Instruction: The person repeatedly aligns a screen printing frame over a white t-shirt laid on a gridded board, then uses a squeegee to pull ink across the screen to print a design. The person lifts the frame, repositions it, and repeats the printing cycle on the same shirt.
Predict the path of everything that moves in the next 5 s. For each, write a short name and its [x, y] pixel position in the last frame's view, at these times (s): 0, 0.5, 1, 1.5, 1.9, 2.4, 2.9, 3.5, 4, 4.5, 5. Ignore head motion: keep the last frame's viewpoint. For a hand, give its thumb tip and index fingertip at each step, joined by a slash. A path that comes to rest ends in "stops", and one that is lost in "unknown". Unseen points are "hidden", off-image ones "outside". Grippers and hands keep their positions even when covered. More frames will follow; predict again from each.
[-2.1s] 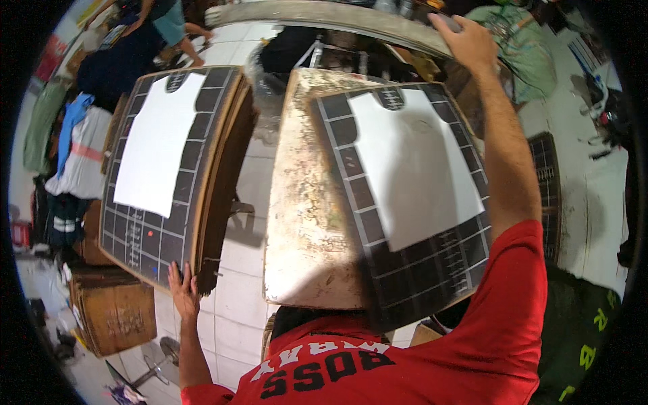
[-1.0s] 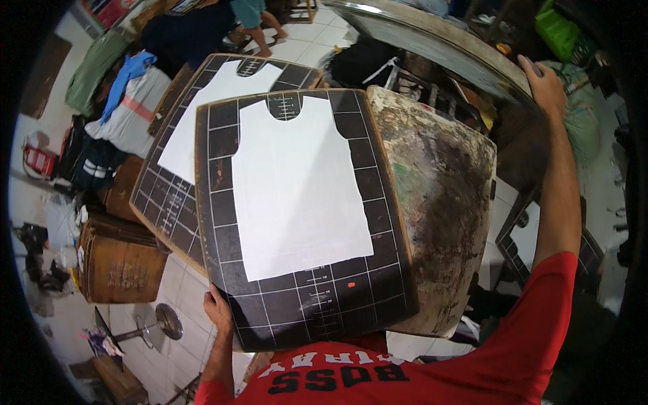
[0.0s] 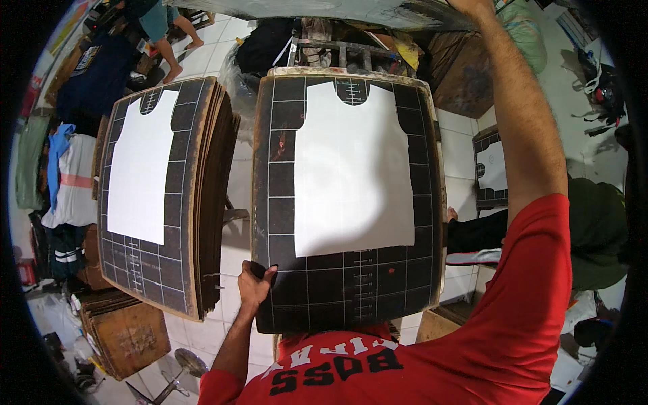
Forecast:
screen printing frame: [339, 10] [349, 17] [325, 64] [314, 111] [317, 113] [317, 112] [317, 113] [319, 61] [302, 12] [330, 8] [336, 6]
small gray squeegee: [428, 19] [417, 51] [405, 83] [370, 135] [370, 104] [372, 100] [371, 150] [411, 67] outside outside outside
gridded board with white shirt panel: [150, 192] [150, 192] [150, 192] [150, 192] [150, 192] [150, 192] [150, 192] [150, 192] [151, 192] [149, 199] [232, 223]
left hand: [276, 268]/[254, 268] [275, 263]/[250, 260] [179, 106]/[198, 101] [233, 159]/[234, 163] [234, 160]/[235, 167] [232, 157]/[235, 166] [232, 159]/[232, 166] [181, 98]/[194, 98] [196, 294]/[186, 282] [208, 296]/[210, 268] [180, 322]/[188, 329]
right hand: outside outside [395, 84]/[418, 82] [377, 142]/[377, 132] [375, 111]/[376, 99] [377, 107]/[378, 94] [383, 157]/[378, 147] [392, 68]/[416, 65] outside/[435, 2] outside outside

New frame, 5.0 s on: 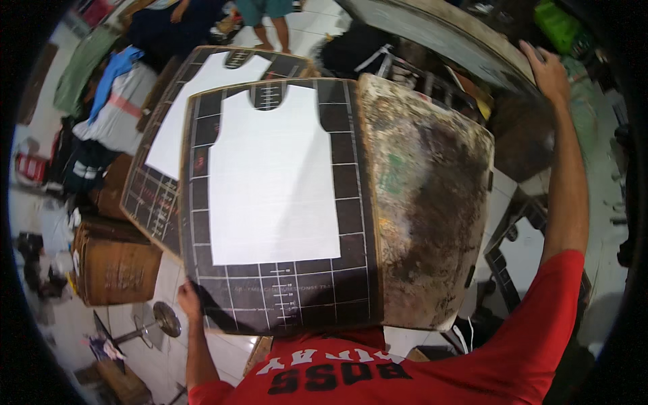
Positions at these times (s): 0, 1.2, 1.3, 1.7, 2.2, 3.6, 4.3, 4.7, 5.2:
screen printing frame: [446, 40] [443, 43] [443, 43] [444, 49] [425, 95] [391, 132] [393, 131] [432, 92] [438, 55]
small gray squeegee: [539, 56] hidden hidden hidden [479, 137] [447, 134] [436, 179] [500, 116] [521, 84]
gridded board with white shirt panel: [275, 202] [399, 217] stops
gridded board with white shirt panel: [174, 142] [174, 142] [174, 142] [174, 142] [174, 142] [174, 142] [174, 142] [174, 142] [201, 138]
left hand: [185, 277]/[189, 287] [304, 270]/[282, 265] [304, 267]/[280, 260] [302, 264]/[278, 253] [273, 86]/[294, 89] [302, 144]/[294, 152] [301, 138]/[303, 141] [280, 58]/[289, 62] [212, 257]/[208, 241]
right hand: [520, 47]/[533, 43] [524, 24]/[536, 43] [524, 24]/[536, 43] [525, 23]/[537, 42] [467, 136]/[488, 142] [451, 142]/[455, 132] [438, 187]/[445, 178] [483, 112]/[503, 114] [519, 55]/[530, 65]

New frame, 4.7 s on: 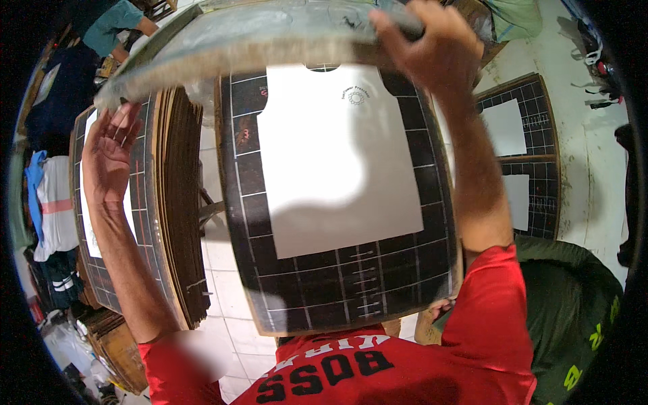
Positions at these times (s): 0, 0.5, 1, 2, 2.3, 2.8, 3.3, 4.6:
screen printing frame: [278, 35] outside outside outside outside outside [284, 65] [289, 90]
small gray squeegee: [403, 20] outside outside hidden hidden hidden [370, 104] [349, 68]
gridded board with white shirt panel: [101, 213] [120, 204] [106, 226] [319, 193] [335, 189] [335, 178] [335, 185] [335, 185]
left hand: [102, 116]/[121, 106] [184, 308]/[174, 296] [173, 325]/[162, 302] [247, 281]/[226, 279] [266, 279]/[240, 278] [263, 267]/[234, 265] [143, 128]/[162, 120] [191, 157]/[193, 172]
right hand: [372, 25]/[408, 15] outside outside outside outside outside [353, 113]/[379, 100] [356, 73]/[356, 60]

